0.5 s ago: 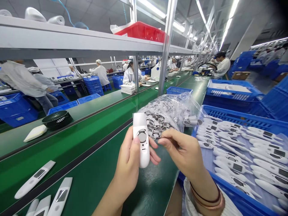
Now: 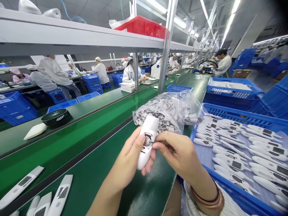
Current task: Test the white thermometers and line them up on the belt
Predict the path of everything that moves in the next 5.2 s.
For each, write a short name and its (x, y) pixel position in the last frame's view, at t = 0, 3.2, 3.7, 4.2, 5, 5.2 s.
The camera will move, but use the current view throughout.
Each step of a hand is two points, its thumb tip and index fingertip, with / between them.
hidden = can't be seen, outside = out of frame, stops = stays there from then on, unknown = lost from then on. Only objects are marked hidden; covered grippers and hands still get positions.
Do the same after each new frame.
white thermometer: (147, 143) hidden hidden (53, 163) stops
white thermometer: hidden (209, 142) (217, 132) (171, 140) (157, 149) (153, 144)
white probe cap: (152, 122) hidden hidden (20, 181) stops
white probe cap: hidden hidden hidden hidden (172, 122) (165, 124)
left hand: (147, 132)/(154, 139) (216, 148)/(212, 142) (218, 132)/(217, 129) (176, 142)/(172, 133) (168, 152)/(151, 125) (166, 150)/(148, 125)

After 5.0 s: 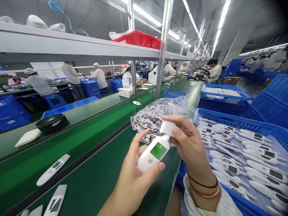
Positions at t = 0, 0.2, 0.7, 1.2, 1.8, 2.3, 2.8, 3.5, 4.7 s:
white thermometer: (154, 155) (150, 150) (150, 151) (151, 151) (150, 151) (116, 163) (50, 202) hidden outside
white thermometer: (137, 103) (137, 103) (137, 103) (137, 103) (137, 103) (137, 103) (137, 103) (111, 121) (139, 154)
white probe cap: (167, 128) (161, 130) (161, 131) (165, 126) (160, 132) (119, 156) hidden hidden (48, 201)
white probe cap: hidden hidden hidden hidden hidden hidden (145, 144) (149, 141) (146, 135)
left hand: (165, 157)/(148, 130) (162, 155)/(145, 130) (162, 155)/(145, 130) (161, 154)/(144, 130) (160, 156)/(147, 132) (112, 170)/(116, 160) (59, 193)/(56, 182) (122, 114)/(120, 111) (149, 160)/(138, 135)
right hand: (169, 124)/(161, 119) (162, 128)/(158, 121) (163, 129)/(158, 121) (169, 124)/(161, 119) (160, 133)/(156, 124) (149, 136)/(146, 135) (146, 144)/(146, 142) (151, 141)/(144, 137) (144, 136)/(142, 129)

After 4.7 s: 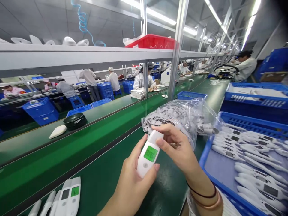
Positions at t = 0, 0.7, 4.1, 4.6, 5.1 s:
white thermometer: (149, 156) (146, 157) hidden (83, 185) (83, 185)
white thermometer: hidden hidden (196, 141) (147, 152) (142, 152)
white probe cap: (156, 136) (159, 137) hidden (85, 171) (85, 171)
white probe cap: hidden hidden hidden (168, 126) (145, 134)
left hand: (159, 162)/(148, 136) (158, 163)/(148, 135) (202, 142)/(205, 146) (160, 155)/(147, 133) (151, 156)/(140, 128)

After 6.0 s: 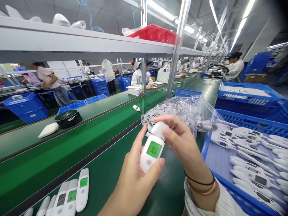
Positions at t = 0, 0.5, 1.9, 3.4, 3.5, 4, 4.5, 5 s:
white thermometer: (136, 108) (136, 108) (122, 120) (149, 156) (149, 158) (149, 155) (152, 159) (153, 157)
white probe cap: hidden hidden (145, 137) (159, 139) (162, 134) (160, 138) (163, 142) (158, 143)
left hand: (164, 155)/(146, 126) (163, 156)/(146, 127) (131, 116)/(130, 113) (160, 166)/(144, 134) (162, 167)/(145, 134) (161, 165)/(145, 135) (170, 175)/(161, 172) (163, 168)/(153, 171)
right hand: (161, 124)/(155, 120) (157, 129)/(151, 124) (148, 138)/(143, 133) (158, 136)/(153, 132) (163, 130)/(157, 127) (161, 136)/(155, 134) (160, 137)/(154, 135) (157, 138)/(151, 135)

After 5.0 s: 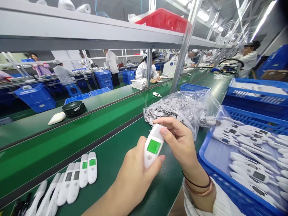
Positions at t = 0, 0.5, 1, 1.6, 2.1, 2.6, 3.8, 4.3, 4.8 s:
white thermometer: (153, 148) (151, 143) (139, 142) (143, 149) (144, 147) (147, 135) (115, 125) (83, 136) (83, 136)
white thermometer: (157, 94) (157, 94) (157, 94) (157, 94) (157, 94) (157, 94) (157, 94) (157, 94) (162, 84)
white probe cap: (159, 130) (159, 127) (138, 121) (150, 128) (146, 127) (148, 127) (118, 121) (87, 130) (87, 130)
thin metal pry tool: hidden hidden (148, 138) (149, 143) (150, 146) hidden hidden hidden hidden
left hand: (162, 154)/(152, 156) (156, 148)/(148, 149) (137, 132)/(143, 129) (146, 137)/(153, 133) (147, 151)/(142, 120) (148, 148)/(145, 119) (118, 125)/(116, 119) (127, 112)/(125, 108) (136, 108)/(134, 106)
right hand: (158, 125)/(153, 123) (159, 127)/(153, 121) (151, 137)/(156, 149) (151, 143)/(142, 143) (151, 150)/(149, 148) (142, 141)/(155, 140) (147, 129)/(150, 129) (144, 134)/(148, 133) (150, 128)/(146, 128)

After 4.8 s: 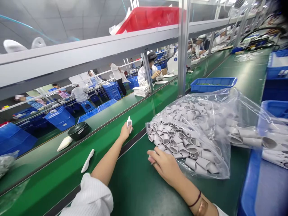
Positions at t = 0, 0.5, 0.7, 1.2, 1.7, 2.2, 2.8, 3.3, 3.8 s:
white probe cap: (151, 160) (157, 153) (148, 175) (142, 211) (146, 215) (127, 177) (113, 197) (129, 198) (136, 185)
left hand: (136, 124)/(134, 122) (135, 193)/(131, 158) outside/(131, 165) outside/(132, 177) outside outside/(123, 183) outside (119, 213)/outside outside/(136, 175)
right hand: (151, 156)/(147, 154) (158, 150)/(155, 146) (148, 178)/(143, 163) (139, 208)/(133, 183) (142, 207)/(134, 193) (168, 195)/(155, 185) outside outside outside

